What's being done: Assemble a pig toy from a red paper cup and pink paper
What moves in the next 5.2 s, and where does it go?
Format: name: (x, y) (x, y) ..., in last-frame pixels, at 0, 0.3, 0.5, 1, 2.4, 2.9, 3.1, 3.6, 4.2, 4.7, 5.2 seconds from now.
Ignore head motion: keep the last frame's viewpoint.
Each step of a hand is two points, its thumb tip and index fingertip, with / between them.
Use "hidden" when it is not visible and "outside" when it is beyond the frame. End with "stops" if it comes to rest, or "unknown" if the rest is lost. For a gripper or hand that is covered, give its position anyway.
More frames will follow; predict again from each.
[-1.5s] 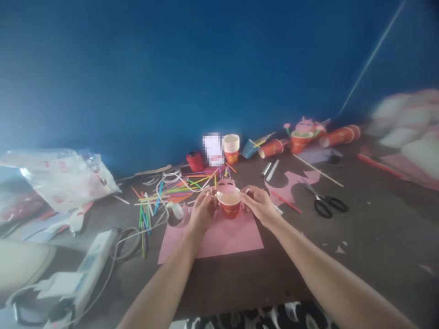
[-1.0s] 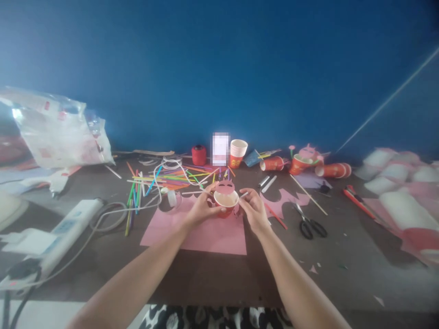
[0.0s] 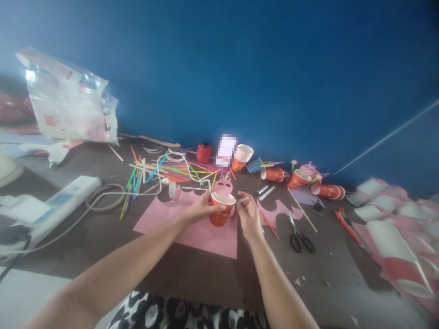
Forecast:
red paper cup with straw arms: (221, 209) (221, 210) (222, 211) (224, 211) (223, 213) (222, 214) (222, 214) (225, 215) (229, 212) (231, 214) (231, 216)
pink paper pig face cutout: (224, 189) (224, 190) (226, 192) (229, 194) (231, 196) (230, 195) (229, 195) (229, 195) (233, 193) (235, 191) (234, 196)
left hand: (226, 208)/(226, 195) (226, 208)/(226, 196) (227, 212)/(226, 195) (229, 218)/(227, 195) (214, 195)/(227, 190) (217, 192)/(228, 192) unknown
right hand: (237, 201)/(239, 194) (239, 200)/(238, 198) (241, 200)/(238, 200) (239, 202)/(236, 201) (238, 201)/(233, 202) (237, 202)/(234, 201) (238, 202)/(235, 201) (239, 202)/(236, 201) (243, 201)/(239, 198) (245, 200)/(240, 198) (244, 203)/(238, 204)

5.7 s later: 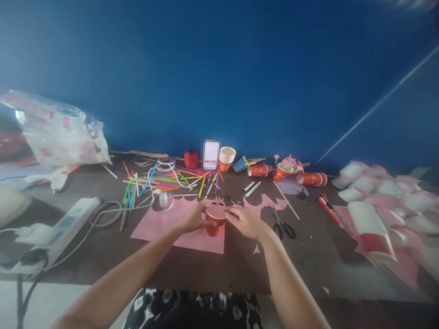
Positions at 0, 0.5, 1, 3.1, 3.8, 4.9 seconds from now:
red paper cup with straw arms: (215, 222) (217, 223) (216, 220) hidden (236, 171) (237, 172)
pink paper pig face cutout: (217, 207) (219, 212) (217, 210) hidden (242, 158) (242, 160)
left hand: (218, 225)/(220, 203) (218, 231)/(221, 210) (215, 231)/(212, 199) (208, 220)/(210, 204) (208, 228)/(212, 224) (156, 251)/(166, 233)
right hand: (228, 214)/(222, 212) (227, 228)/(223, 218) (224, 229)/(224, 206) unknown

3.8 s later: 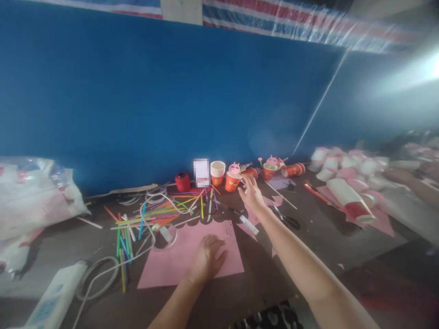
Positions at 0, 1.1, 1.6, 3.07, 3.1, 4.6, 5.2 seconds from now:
red paper cup with straw arms: (233, 182) (234, 183) (234, 183) (234, 183) (234, 183) (243, 185) (233, 184)
left hand: (224, 249)/(226, 244) (175, 299)/(180, 273) (162, 285)/(166, 266) (179, 288)/(183, 277) (179, 288)/(183, 278) (178, 283)/(178, 275) (178, 282)/(177, 274)
right hand: (241, 189)/(241, 176) (236, 300)/(225, 282) (245, 299)/(235, 283) (281, 256)/(280, 250) (280, 257)/(278, 252) (255, 191)/(257, 185) (237, 184)/(234, 183)

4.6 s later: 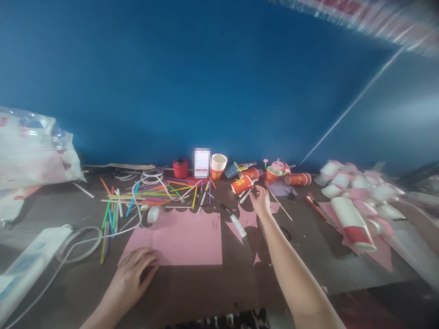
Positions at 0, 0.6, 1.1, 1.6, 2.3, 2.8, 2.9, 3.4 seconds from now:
red paper cup with straw arms: (241, 185) (231, 181) stops
pink paper pig face cutout: (236, 168) (236, 168) (236, 168) (244, 180) (255, 197) (196, 231) (193, 232) (181, 235)
left hand: (155, 267)/(157, 260) (155, 266)/(156, 258) (155, 266)/(156, 259) (156, 267)/(157, 257) (155, 269)/(159, 263) (174, 250)/(174, 244) (186, 240)/(186, 234) (187, 232)/(189, 240)
right hand: (252, 193)/(256, 187) (235, 182)/(232, 181) (229, 181)/(226, 175) unknown

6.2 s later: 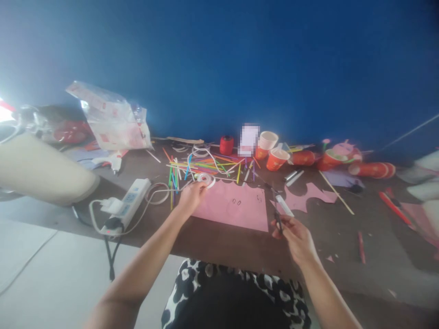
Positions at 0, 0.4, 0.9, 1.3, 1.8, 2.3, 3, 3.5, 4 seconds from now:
black-handled scissors: (278, 218) (376, 238) (310, 216) (256, 198) (239, 202) (240, 200) (238, 202) (236, 203) (235, 205)
thin roll of double-sided tape: (204, 181) (204, 175) (215, 183) (228, 192) (229, 203) (231, 210) (236, 219) stops
left hand: (205, 189)/(207, 188) (200, 172)/(199, 175) (216, 191)/(214, 193) (228, 202)/(227, 205) (221, 195)/(219, 189) (228, 207)/(225, 204) (231, 218)/(235, 210) (230, 221)/(232, 214) (230, 221)/(234, 215)
right hand: (278, 223)/(278, 218) (365, 235)/(368, 238) unknown

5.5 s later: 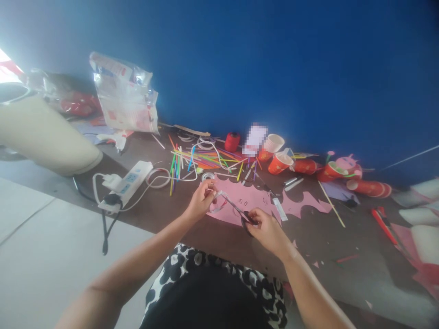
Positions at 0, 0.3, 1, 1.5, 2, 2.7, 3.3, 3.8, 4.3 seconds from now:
black-handled scissors: (243, 215) (243, 216) (241, 218) (242, 217) (243, 220) (311, 232) stops
thin roll of double-sided tape: (215, 203) (212, 202) (213, 202) (212, 205) (212, 207) (193, 195) stops
left hand: (216, 192)/(217, 183) (217, 194)/(217, 183) (220, 200)/(219, 180) (226, 200)/(227, 196) (223, 194)/(221, 195) (198, 184)/(197, 184) (245, 207)/(246, 210) stops
right hand: (247, 223)/(247, 219) (246, 224)/(246, 219) (244, 227)/(247, 225) (246, 225)/(247, 220) (249, 228)/(248, 222) (314, 236)/(320, 240) (263, 216)/(260, 214) (253, 218)/(248, 215) (250, 218)/(245, 215)

